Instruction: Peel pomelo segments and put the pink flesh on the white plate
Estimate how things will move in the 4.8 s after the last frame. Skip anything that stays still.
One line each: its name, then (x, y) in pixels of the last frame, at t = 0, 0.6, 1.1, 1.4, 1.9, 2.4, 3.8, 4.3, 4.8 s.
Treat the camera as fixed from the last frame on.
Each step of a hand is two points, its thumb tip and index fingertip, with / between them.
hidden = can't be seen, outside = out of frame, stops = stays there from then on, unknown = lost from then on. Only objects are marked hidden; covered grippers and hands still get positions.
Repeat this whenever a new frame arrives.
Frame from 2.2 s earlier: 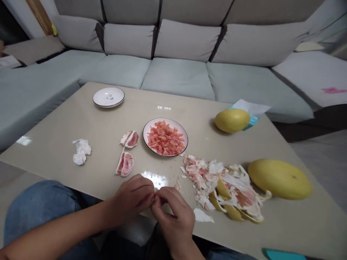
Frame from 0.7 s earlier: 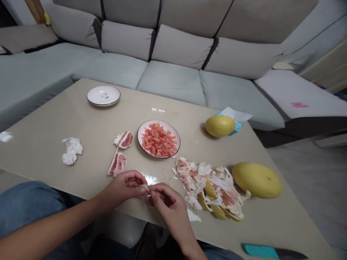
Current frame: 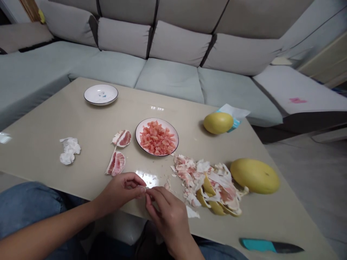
small pink pomelo piece: (146, 190) (148, 197) (145, 191) (147, 191) (148, 197) (147, 192) (147, 193) (147, 192) (146, 190)
left hand: (146, 189)/(145, 188) (148, 196)/(149, 194) (145, 184)/(145, 183) (146, 188)/(147, 187) (146, 195)/(148, 198) (145, 192)/(148, 187) (149, 200)/(148, 193) (146, 193)/(146, 187) (147, 194)/(149, 185)
right hand: (150, 195)/(145, 194) (156, 199)/(151, 203) (149, 194)/(147, 195) (151, 193)/(147, 197) (147, 196)/(149, 201) (150, 191)/(149, 195) (148, 191)/(149, 200) (155, 189)/(155, 200) (149, 191)/(150, 195)

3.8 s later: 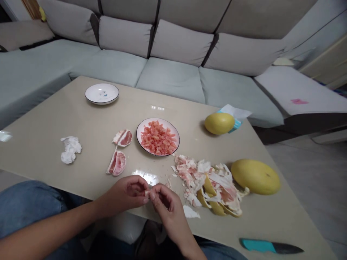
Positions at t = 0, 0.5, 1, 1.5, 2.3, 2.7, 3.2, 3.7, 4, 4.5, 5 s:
small pink pomelo piece: (148, 193) (148, 192) (148, 190) (147, 190) (143, 186) (145, 191) (142, 185) (142, 184) (143, 185) (145, 192) (147, 197)
thin pale pomelo membrane: hidden hidden hidden hidden (149, 193) (151, 200) (151, 195) (156, 189) (156, 187) hidden hidden
left hand: (150, 200)/(149, 193) (147, 192)/(147, 187) (149, 193)/(150, 185) (148, 191)/(147, 184) (149, 196)/(147, 183) (149, 200)/(149, 188) (146, 192)/(146, 181) (146, 188)/(148, 177) (147, 192)/(152, 181) (149, 196)/(156, 185) (152, 207)/(160, 195)
right hand: (150, 191)/(150, 200) (157, 189)/(156, 200) (150, 190)/(151, 195) (148, 194)/(151, 202) (149, 194)/(154, 199) (151, 198)/(156, 202) (154, 199)/(157, 198) (157, 190)/(159, 195) (156, 189)/(155, 191) (196, 178)/(198, 171) (157, 193)/(152, 193)

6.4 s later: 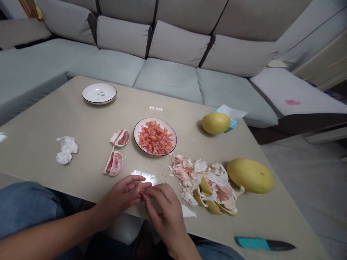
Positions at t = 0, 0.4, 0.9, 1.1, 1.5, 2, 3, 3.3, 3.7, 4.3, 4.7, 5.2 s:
small pink pomelo piece: (143, 194) (143, 189) (143, 189) (143, 191) (141, 190) (136, 185) (150, 142) (156, 134) (149, 164) (141, 185) (143, 188) (140, 186)
left hand: (142, 185)/(145, 181) (146, 194)/(148, 181) (145, 194)/(148, 182) (147, 198)/(149, 184) (146, 198)/(147, 186) (143, 187)/(145, 178) (158, 142)/(156, 140) (165, 136)/(161, 132) (152, 161)/(149, 159) (142, 183)/(140, 181) (142, 184)/(141, 185) (140, 184)/(140, 183)
right hand: (148, 196)/(144, 195) (150, 197)/(148, 198) (150, 196)/(146, 195) (150, 198)/(146, 200) (150, 197)/(147, 199) (171, 189)/(171, 192) (161, 181)/(156, 178) (166, 178)/(161, 174) (152, 171)/(153, 160) (142, 187)/(141, 185) (147, 186)/(143, 187) (155, 177)/(147, 178)

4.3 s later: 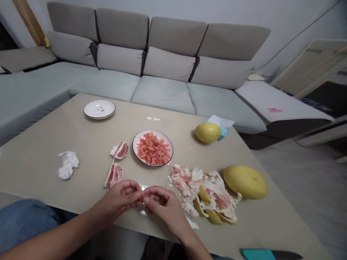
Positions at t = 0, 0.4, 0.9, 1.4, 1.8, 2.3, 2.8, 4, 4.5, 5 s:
small pink pomelo piece: (142, 196) (144, 199) (140, 197) (138, 193) (138, 193) (144, 203) (145, 205) (143, 206) (144, 203) (147, 158)
left hand: (142, 194)/(140, 192) (142, 195)/(142, 196) (140, 196)/(140, 194) (138, 191)/(138, 189) (138, 191)/(138, 188) (146, 207)/(143, 202) (145, 208)/(144, 204) (145, 208)/(144, 201) (145, 203)/(141, 196) (150, 160)/(148, 159)
right hand: (142, 198)/(141, 197) (147, 196)/(143, 198) (154, 188)/(147, 189) (165, 162)/(162, 161) (162, 166)/(159, 166) (144, 206)/(143, 202) (150, 204)/(146, 201) (144, 205)/(143, 207) (148, 200)/(145, 202) (164, 159)/(163, 160)

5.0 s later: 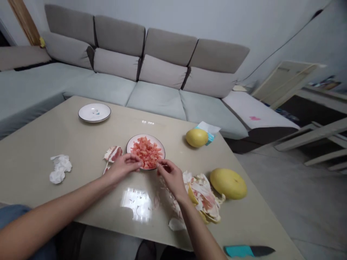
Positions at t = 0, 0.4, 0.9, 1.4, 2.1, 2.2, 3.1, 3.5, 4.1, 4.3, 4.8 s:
small pink pomelo piece: (140, 162) (142, 136) hidden hidden hidden hidden hidden hidden hidden hidden hidden
pomelo wedge with thick white pith: (114, 154) (114, 154) (114, 154) (114, 154) (114, 154) (114, 154) (114, 154) (113, 155) (127, 205) (131, 215) (131, 203)
left hand: (143, 165)/(141, 163) (148, 131)/(147, 130) (170, 176)/(175, 170) (180, 201)/(185, 202) (165, 216)/(173, 214) (164, 216)/(173, 213) (105, 154)/(105, 150) (112, 154)/(113, 151) (123, 187)/(131, 186) (133, 194)/(135, 192) (136, 209)/(134, 196)
right hand: (156, 164)/(155, 165) (156, 139)/(157, 136) (182, 177)/(175, 173) (207, 190)/(203, 183) (200, 190)/(198, 180) (197, 189)/(195, 183) (178, 185)/(181, 171) (156, 192)/(152, 185) (141, 205)/(140, 192) (142, 203)/(137, 211) (138, 207)/(138, 201)

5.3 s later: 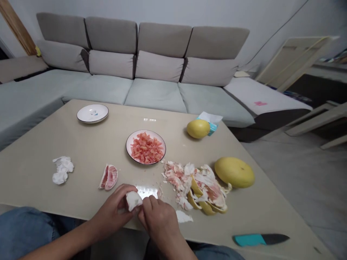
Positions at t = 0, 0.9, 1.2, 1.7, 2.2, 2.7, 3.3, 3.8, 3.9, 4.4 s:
pomelo wedge with thick white pith: (133, 201) (129, 196) (129, 197) (132, 200) (128, 206) (127, 199) (129, 196) (131, 203) (131, 205) (131, 202)
left hand: (139, 207)/(140, 194) (131, 198)/(132, 187) (133, 200)/(132, 187) (139, 205)/(133, 191) (136, 215)/(133, 197) (132, 201)/(129, 185) (132, 197)/(135, 190) (138, 213)/(136, 193) (137, 215)/(136, 196) (137, 211)/(135, 193)
right hand: (146, 203)/(145, 209) (166, 188)/(167, 204) (175, 185)/(171, 182) (147, 203)/(147, 206) (148, 207)/(145, 218) (171, 187)/(167, 190) (173, 180)/(171, 180) (146, 211)/(146, 220) (147, 213)/(147, 222) (144, 204)/(147, 219)

